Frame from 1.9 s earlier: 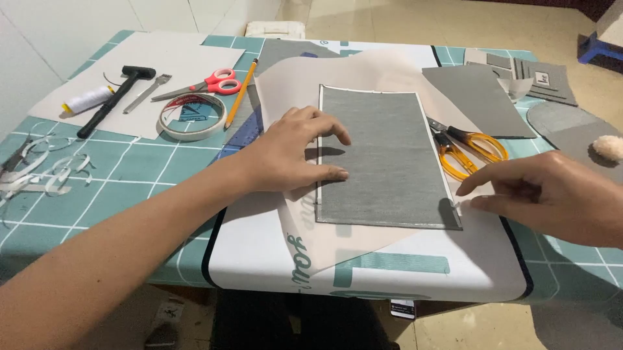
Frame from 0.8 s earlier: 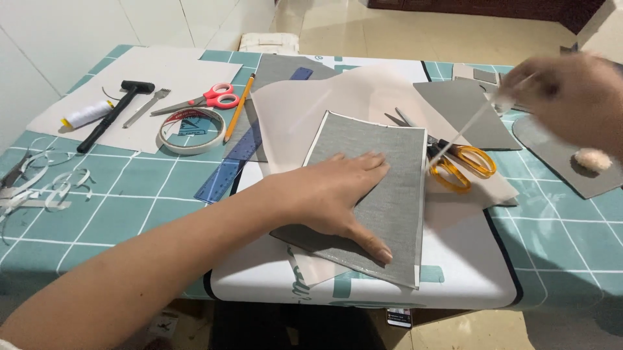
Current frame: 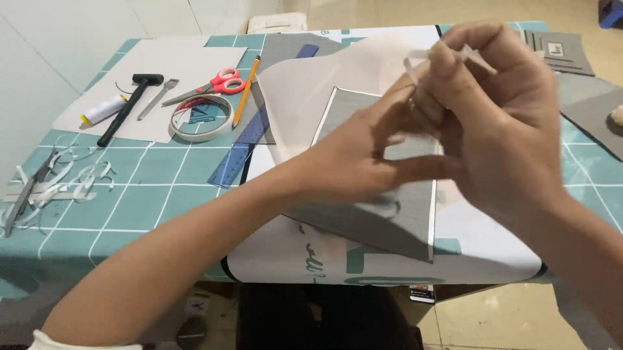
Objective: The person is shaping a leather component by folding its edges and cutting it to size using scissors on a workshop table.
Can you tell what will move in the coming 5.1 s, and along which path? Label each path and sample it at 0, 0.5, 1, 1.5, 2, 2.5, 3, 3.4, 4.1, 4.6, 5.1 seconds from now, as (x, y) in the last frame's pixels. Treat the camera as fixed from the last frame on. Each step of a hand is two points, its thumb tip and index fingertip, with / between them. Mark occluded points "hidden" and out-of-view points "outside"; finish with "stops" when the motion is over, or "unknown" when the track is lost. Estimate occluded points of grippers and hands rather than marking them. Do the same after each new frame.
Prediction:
long white tape backing strip: (414, 74) (389, 121) (377, 120) (153, 124) (111, 160) (140, 165) stops
left hand: (455, 173)/(467, 82) (369, 140)/(389, 156) (376, 135)/(379, 145) (168, 107)/(182, 114) (111, 133)/(72, 158) (118, 107)/(77, 155) (162, 178)/(160, 165) (245, 147)/(234, 139) (429, 289)/(427, 244) (423, 283)/(424, 245) (422, 283)/(415, 251)
right hand: (439, 53)/(440, 67) (406, 79)/(408, 88) (379, 112)/(379, 123) (436, 90)/(438, 95) (443, 83)/(446, 93) (438, 91)/(439, 97) (437, 98)/(440, 102) (435, 102)/(437, 109) (395, 166)/(382, 150) (394, 167)/(379, 154) (391, 170)/(379, 156)

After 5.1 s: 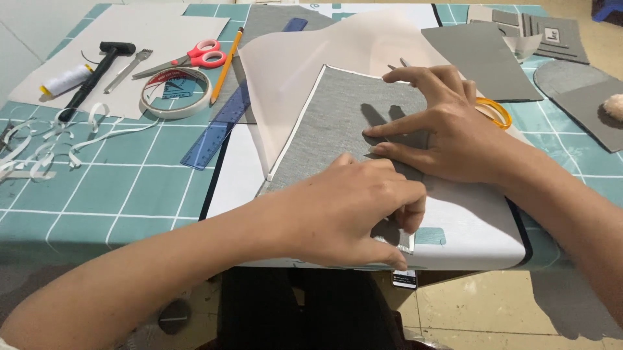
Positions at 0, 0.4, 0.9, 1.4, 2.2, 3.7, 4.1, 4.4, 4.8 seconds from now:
left hand: (406, 268)/(401, 236) (405, 265)/(404, 234) (406, 264)/(404, 236) (414, 229)/(411, 227) (418, 251)/(424, 256) (420, 237)/(406, 237) (442, 280)/(425, 274) (414, 226)/(402, 228) (413, 233)/(406, 237)

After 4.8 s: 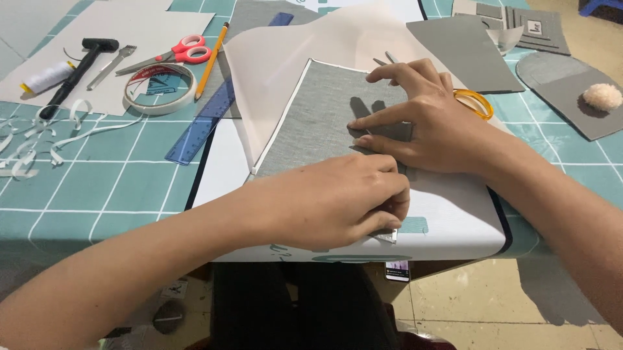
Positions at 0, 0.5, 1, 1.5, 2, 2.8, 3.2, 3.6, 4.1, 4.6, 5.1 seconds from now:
left hand: (396, 222)/(390, 227) (410, 254)/(398, 251) (422, 242)/(440, 228) (388, 240)/(406, 236) (33, 101)/(24, 110) (289, 211)/(294, 173) (397, 252)/(398, 231) (420, 220)/(391, 212) (392, 176)/(377, 210) (411, 223)/(375, 230) (335, 152)/(315, 110)
right hand: (364, 146)/(352, 132) (362, 147)/(350, 131) (363, 147)/(352, 131) (365, 145)/(353, 130) (364, 142)/(352, 127) (360, 144)/(345, 130) (373, 153)/(349, 129) (381, 147)/(358, 136) (365, 146)/(350, 130) (360, 144)/(348, 132) (360, 146)/(348, 132)

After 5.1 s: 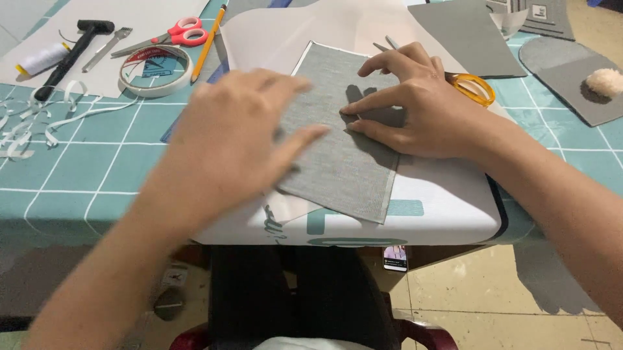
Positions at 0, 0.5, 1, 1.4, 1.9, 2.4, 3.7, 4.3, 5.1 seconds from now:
gray leather panel with taped edges: (331, 131) (331, 131) (339, 135) (350, 142) (339, 142) (345, 160) (345, 167) (347, 174) (350, 178)
short white tape backing strip: hidden hidden hidden hidden (337, 21) (332, 45) (325, 61) (327, 70) (329, 67)
left hand: (329, 135)/(310, 92) (282, 103)/(276, 85) (302, 85)/(305, 55) (308, 107)/(326, 42) (302, 99)/outside (303, 41)/(304, 42) (296, 37)/(301, 61) (298, 64)/(307, 76) (306, 70)/(310, 59)
right hand: (356, 131)/(344, 117) (359, 132)/(344, 119) (360, 131)/(348, 120) (367, 106)/(355, 57) (398, 71)/(392, 31) (388, 84)/(380, 54) (386, 91)/(378, 60) (369, 101)/(362, 67) (320, 84)/(309, 62)

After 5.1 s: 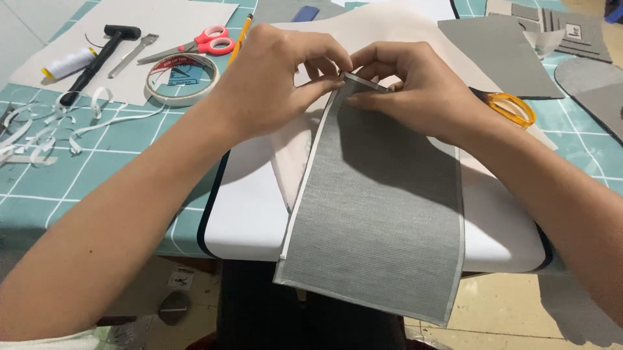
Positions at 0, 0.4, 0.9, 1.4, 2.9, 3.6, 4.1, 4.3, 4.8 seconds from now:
gray leather panel with taped edges: (380, 196) (379, 195) (371, 186) (369, 186) (370, 198) (368, 202) stops
short white tape backing strip: (366, 83) (366, 81) (362, 67) (369, 71) (371, 96) (373, 52) (356, 109) (357, 123) (356, 124)
left hand: (340, 85)/(346, 74) (343, 65)/(341, 71) (345, 56)/(348, 58) (332, 83)/(327, 41) (329, 88)/(331, 92) (333, 95)/(331, 64) (353, 107)/(357, 108) (352, 121)/(355, 122) (350, 121)/(353, 124)
right hand: (352, 99)/(342, 76) (349, 93)/(342, 81) (344, 69)/(330, 64) (358, 40)/(346, 52) (400, 95)/(394, 104) (408, 47)/(393, 56) (392, 82)/(379, 91) (391, 93)/(374, 100) (390, 100)/(377, 104)

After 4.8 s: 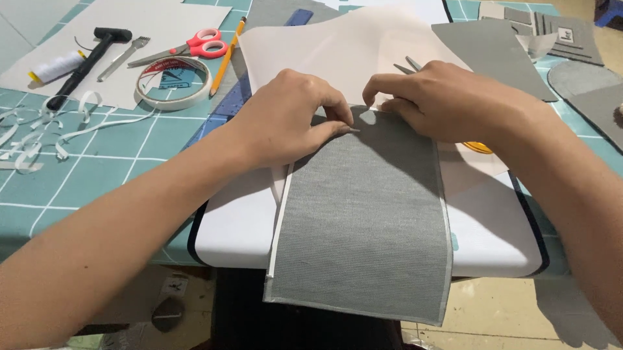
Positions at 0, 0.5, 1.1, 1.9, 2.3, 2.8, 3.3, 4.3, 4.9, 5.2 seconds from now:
small white tape backing piece: (378, 108) (378, 108) (378, 108) (378, 108) (378, 108) (378, 109) (377, 109) (385, 103) (369, 91) (369, 86)
left hand: (347, 126)/(350, 128) (346, 126)/(350, 129) (347, 126)/(350, 129) (346, 127)/(350, 129) (346, 126)/(349, 129) (345, 126)/(349, 130) (346, 127)/(349, 129) (346, 126)/(348, 129) (364, 97)/(365, 87) (365, 100)/(371, 89)
right hand: (387, 104)/(374, 108) (391, 104)/(368, 109) (391, 105)/(376, 110) (394, 103)/(372, 109) (393, 105)/(374, 108) (391, 103)/(373, 109) (390, 104)/(376, 105) (393, 95)/(383, 101) (377, 94)/(370, 89) (383, 96)/(363, 91)

